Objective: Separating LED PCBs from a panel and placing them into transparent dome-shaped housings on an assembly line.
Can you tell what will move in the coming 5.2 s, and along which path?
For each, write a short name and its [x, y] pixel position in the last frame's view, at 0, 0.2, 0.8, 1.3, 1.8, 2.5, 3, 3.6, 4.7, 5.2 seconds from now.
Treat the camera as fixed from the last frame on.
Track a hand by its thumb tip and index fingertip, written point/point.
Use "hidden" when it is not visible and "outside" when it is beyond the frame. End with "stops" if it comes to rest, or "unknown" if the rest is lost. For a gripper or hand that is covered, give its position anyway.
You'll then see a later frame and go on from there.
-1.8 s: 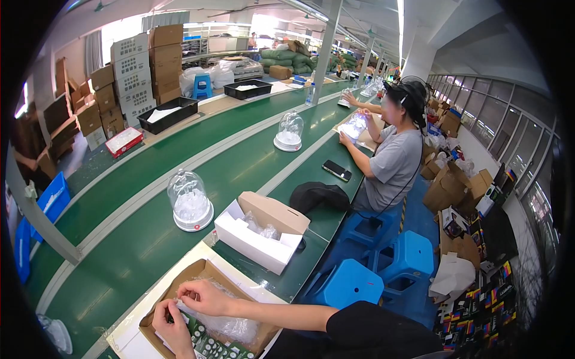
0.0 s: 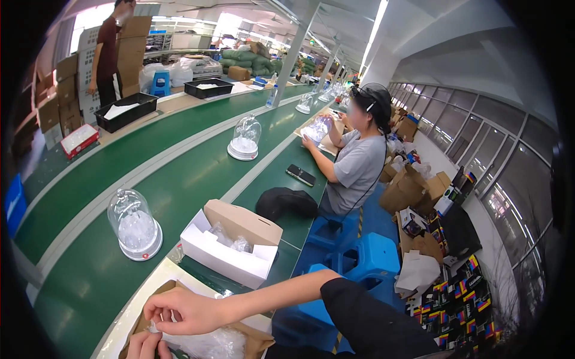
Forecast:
green folded hang tag: [156, 330] [172, 333] [165, 311] [145, 313] [74, 275] [77, 261] hidden hidden hidden hidden
left hand: [158, 339]/[159, 335] [155, 330]/[151, 320] [171, 339]/[164, 328] [148, 321]/[146, 316] [100, 229]/[98, 227] [98, 225]/[97, 220] [100, 232]/[99, 218] [98, 249]/[94, 232] [90, 246]/[87, 234] outside/[157, 351]
right hand: [160, 326]/[162, 322] [162, 323]/[159, 316] [173, 318]/[174, 315] [157, 303]/[158, 298] [108, 216]/[110, 213] [109, 216]/[112, 215] [108, 223]/[110, 220] [97, 233]/[101, 232] [95, 238]/[97, 238] [192, 321]/[193, 315]

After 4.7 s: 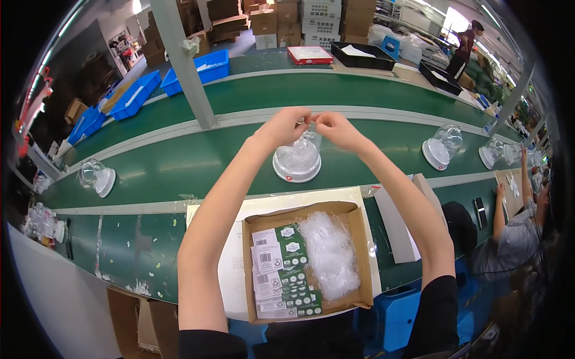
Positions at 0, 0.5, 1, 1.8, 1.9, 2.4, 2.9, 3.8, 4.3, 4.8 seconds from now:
green folded hang tag: [280, 255] [286, 253] [285, 252] [286, 267] [295, 258] [306, 266] [312, 249] [314, 264] [320, 265] [321, 265]
thin clear plastic tag fastener: hidden hidden hidden hidden hidden [340, 227] [343, 229] [330, 248] stops
left hand: [305, 130]/[308, 120] [287, 259]/[280, 238] [276, 256]/[279, 245] [273, 264]/[266, 247] [286, 257]/[279, 241] [301, 259]/[304, 255] [291, 252]/[305, 243] [309, 262]/[313, 250] stops
right hand: [315, 128]/[315, 129] [334, 242]/[339, 238] [328, 240]/[332, 238] [329, 239]/[332, 238] [331, 238]/[334, 237] [344, 232]/[344, 223] [349, 231]/[348, 224] [336, 250]/[337, 243] [334, 253]/[336, 248] [333, 256]/[336, 251]

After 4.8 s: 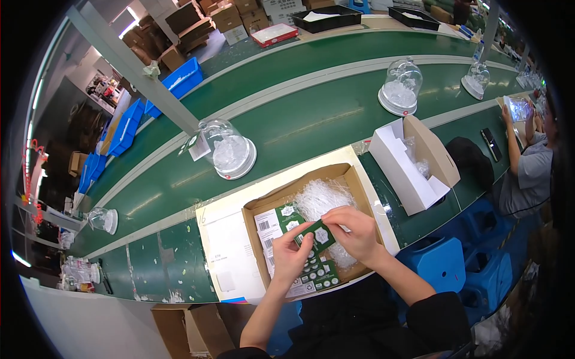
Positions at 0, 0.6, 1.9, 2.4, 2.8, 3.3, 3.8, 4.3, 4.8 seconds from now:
green folded hang tag: [317, 236] [324, 240] [315, 252] [318, 251] [319, 251] [319, 250] [324, 249] [326, 250] [331, 250]
thin clear plastic tag fastener: [321, 220] [320, 223] [321, 234] [322, 233] [323, 233] stops
left hand: [312, 236]/[312, 224] [308, 234]/[313, 223] [314, 235]/[314, 232] [319, 237]/[319, 232] [318, 237]/[320, 232] [318, 237]/[319, 232] [320, 239]/[317, 224] [322, 238]/[319, 227] [324, 240]/[322, 228]
right hand: [328, 224]/[328, 219] [327, 225]/[327, 221] [327, 237]/[326, 234] [328, 236]/[329, 232] [329, 236]/[329, 232] [328, 237]/[329, 233] [330, 240]/[330, 234] stops

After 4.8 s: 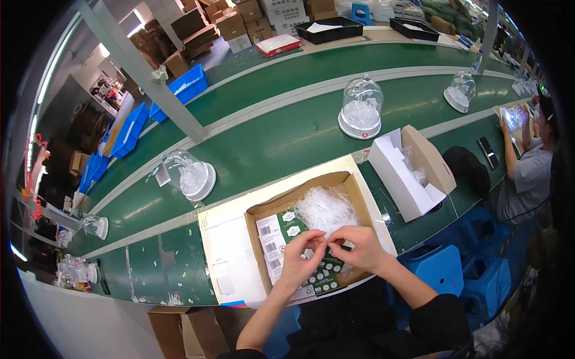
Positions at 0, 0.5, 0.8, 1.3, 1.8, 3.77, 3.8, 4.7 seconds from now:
green folded hang tag: [331, 254] [337, 250] [335, 249] [330, 238] [335, 237] [338, 103] [338, 104] [285, 118]
thin clear plastic tag fastener: [326, 240] [329, 240] [330, 240] [338, 236] [345, 227] hidden hidden hidden
left hand: [324, 244]/[322, 232] [324, 244]/[322, 233] [325, 245]/[324, 232] [330, 248]/[319, 228] [324, 235]/[322, 224] [336, 97]/[338, 93] [335, 97]/[337, 93] [309, 236]/[342, 211]
right hand: [333, 246]/[332, 239] [336, 243]/[339, 240] [336, 244]/[339, 240] [346, 238]/[346, 238] [350, 227]/[350, 227] [336, 93]/[338, 100] [335, 93]/[338, 100] [362, 224]/[361, 220]

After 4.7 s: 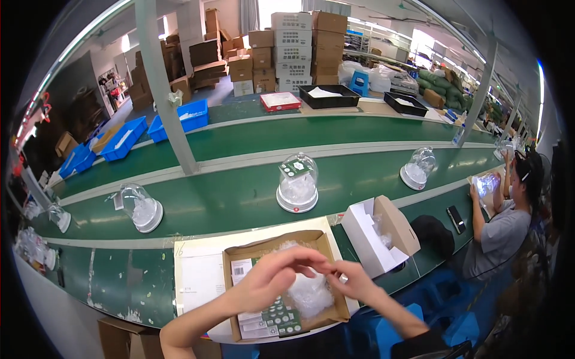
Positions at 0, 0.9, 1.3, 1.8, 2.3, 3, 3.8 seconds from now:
left hand: [292, 268]/[319, 255] outside outside outside/[283, 335] outside [292, 349]/[299, 336] [266, 313]/[263, 295]
right hand: [329, 276]/[329, 272] [321, 294]/[321, 291] [326, 290]/[325, 288] [323, 293]/[322, 290] [318, 295]/[318, 292] [324, 293]/[323, 290] [323, 294]/[322, 291]

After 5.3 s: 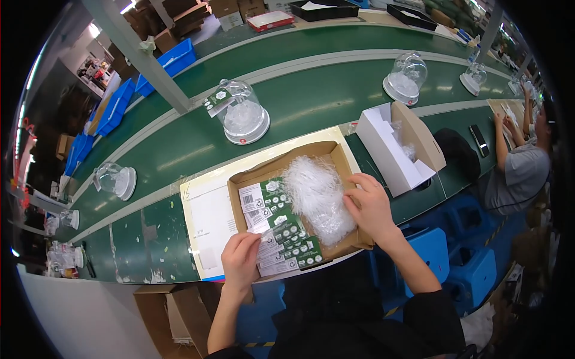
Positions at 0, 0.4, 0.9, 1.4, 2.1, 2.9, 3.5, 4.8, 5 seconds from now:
green folded hang tag: [274, 235] [273, 246] [281, 247] [304, 255] [318, 258] [321, 261] [325, 269] [323, 281] [309, 289]
thin clear plastic tag fastener: hidden [360, 193] [368, 196] [356, 249] [327, 243] [328, 248] [325, 247] [318, 272] [316, 274]
left hand: [259, 242]/[258, 237] [267, 251]/[256, 236] [276, 250]/[272, 234] [297, 262]/[304, 258] [312, 261]/[313, 249] [311, 260]/[313, 252] [308, 257]/[319, 246] [314, 263]/[313, 264] [310, 266]/[308, 271]
right hand: [348, 198]/[350, 195] [361, 197]/[362, 200] [369, 205]/[370, 214] [361, 227]/[358, 228] [330, 246]/[330, 240] [331, 251]/[335, 246] [330, 251]/[332, 245] [322, 278]/[323, 274] [320, 280]/[320, 277]

